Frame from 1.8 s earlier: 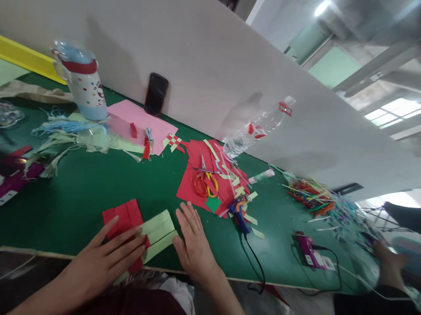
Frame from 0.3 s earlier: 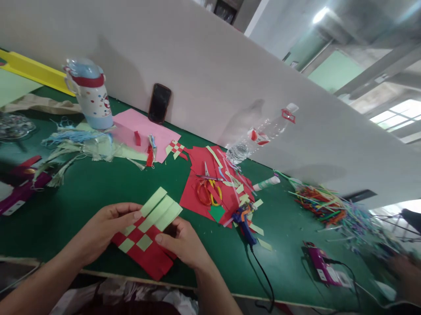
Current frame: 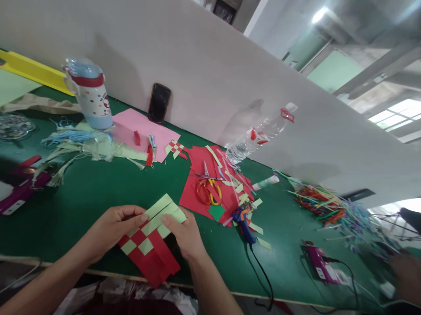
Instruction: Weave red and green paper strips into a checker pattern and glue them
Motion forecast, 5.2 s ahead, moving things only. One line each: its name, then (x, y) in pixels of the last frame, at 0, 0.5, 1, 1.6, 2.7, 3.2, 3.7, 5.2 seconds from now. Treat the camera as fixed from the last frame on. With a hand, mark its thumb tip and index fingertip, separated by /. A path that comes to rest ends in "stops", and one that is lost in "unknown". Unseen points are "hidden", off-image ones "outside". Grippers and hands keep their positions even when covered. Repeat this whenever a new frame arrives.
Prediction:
red and green woven paper strips: (151, 238) (150, 232) (146, 225) (142, 220) hidden hidden (148, 208) hidden
left hand: (152, 218)/(149, 221) (149, 214)/(142, 219) (146, 219)/(142, 213) (141, 219)/(139, 210) unknown
right hand: (161, 215)/(161, 214) (165, 220)/(158, 217) (159, 225)/(160, 229) (169, 221)/(170, 223) (201, 204)/(200, 218) (203, 211)/(211, 230) (201, 210)/(210, 230) (184, 228)/(181, 216)

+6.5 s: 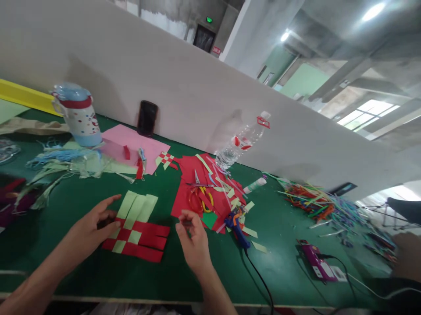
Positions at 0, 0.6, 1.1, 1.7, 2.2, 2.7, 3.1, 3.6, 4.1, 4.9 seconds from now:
red and green woven paper strips: (136, 231) (141, 230) (149, 221) (148, 224) (147, 225) (147, 225) (146, 224) (144, 226) (142, 233) (144, 233)
left hand: (123, 216)/(120, 197) (142, 204)/(145, 188) (150, 206)/(148, 191) (149, 208)/(145, 193) (149, 206)/(146, 195) (146, 204)/(143, 194) (145, 202)/(142, 193) (141, 202)/(139, 193) (128, 241)/(140, 224) (129, 248)/(141, 233)
right hand: (179, 224)/(180, 215) (159, 206)/(162, 205) (171, 202)/(170, 198) (170, 203)/(170, 201) (168, 203)/(169, 203) (167, 204)/(168, 204) (168, 204)/(167, 203) (170, 206)/(176, 197) (168, 209)/(170, 198) (169, 208)/(170, 199)

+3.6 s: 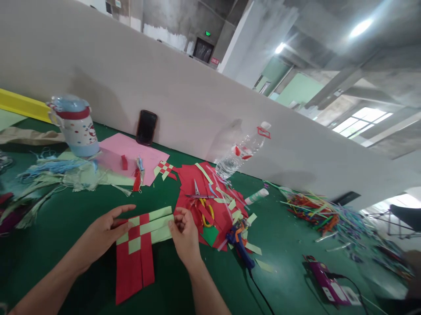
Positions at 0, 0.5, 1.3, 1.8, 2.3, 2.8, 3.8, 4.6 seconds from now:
red and green woven paper strips: (139, 245) (137, 254) stops
left hand: (137, 219)/(134, 207) (121, 263)/(134, 243) (121, 271)/(135, 254) (119, 254)/(137, 243) (112, 245)/(143, 236) (115, 245)/(142, 237) (118, 245)/(144, 236) (110, 243)/(139, 232)
right hand: (168, 222)/(174, 211) (166, 224)/(168, 212) (167, 223)/(167, 213) (166, 224)/(166, 213) (166, 224)/(166, 214) (167, 223)/(166, 213) (164, 226)/(161, 217) (163, 227)/(162, 215)

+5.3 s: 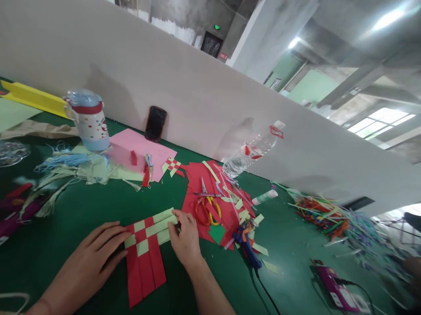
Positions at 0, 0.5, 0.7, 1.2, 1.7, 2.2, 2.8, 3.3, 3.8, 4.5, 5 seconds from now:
red and green woven paper strips: (147, 248) (148, 248) (148, 248) (148, 247) (148, 248) (148, 247) (146, 285) (157, 280) (154, 243) (158, 236) (157, 236)
left hand: (125, 251)/(131, 234) (130, 250)/(129, 226) (118, 243)/(129, 229) (96, 243)/(127, 232) (98, 242)/(128, 232) (100, 242)/(128, 231) (107, 290)/(124, 269) (105, 290)/(117, 256) (120, 242)/(130, 229) (125, 242)/(133, 227) (126, 243)/(134, 227)
right hand: (173, 222)/(171, 211) (173, 222)/(171, 211) (173, 222)/(171, 211) (174, 221)/(173, 210) (175, 221)/(172, 210) (174, 223)/(172, 210) outside/(144, 283) (168, 278)/(161, 277) (171, 235)/(174, 229) (166, 243)/(165, 227) (166, 242)/(164, 229)

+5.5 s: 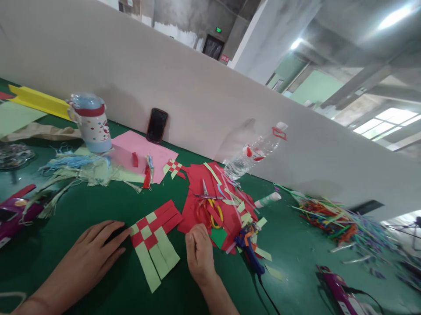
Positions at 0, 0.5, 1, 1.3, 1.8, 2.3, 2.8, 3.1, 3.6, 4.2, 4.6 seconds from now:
left hand: (121, 247)/(130, 231) (121, 247)/(130, 232) (122, 245)/(132, 232) (122, 246)/(132, 232) (121, 246)/(130, 232) (122, 245)/(131, 231) (121, 246)/(130, 232) (121, 247)/(130, 232) (120, 247)/(130, 233) (143, 250)/(154, 239) (145, 249)/(154, 240)
right hand: (190, 232)/(186, 246) (184, 232)/(179, 222) (219, 206)/(211, 191) (224, 208)/(215, 196) (200, 210)/(194, 201) (168, 217)/(169, 206) (168, 218)/(169, 206) (168, 218)/(169, 206) (168, 219)/(168, 208) (165, 229)/(162, 223) (159, 239)/(157, 238)

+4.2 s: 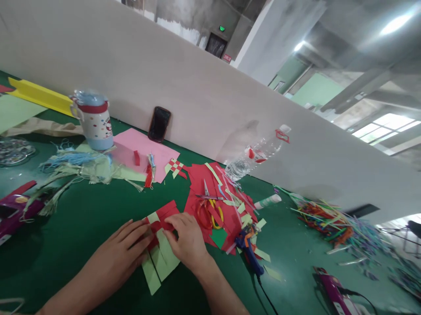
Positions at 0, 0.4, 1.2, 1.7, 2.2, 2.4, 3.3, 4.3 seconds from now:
red and green woven paper strips: (156, 242) (155, 243) (156, 242) (157, 242) (156, 243) (153, 243) (154, 241) (150, 232)
left hand: (145, 249)/(156, 238) (146, 248)/(155, 240) (144, 244)/(153, 239) (138, 232)/(155, 227) (140, 224)/(138, 216) (143, 227)/(138, 224) (152, 216)/(148, 217) (145, 217)/(146, 201)
right hand: (166, 229)/(163, 223) (161, 239)/(159, 238) (177, 226)/(170, 223) (178, 226)/(169, 218) (180, 227)/(171, 216) (208, 226)/(198, 216) (257, 241)/(249, 230) (218, 225)/(216, 213)

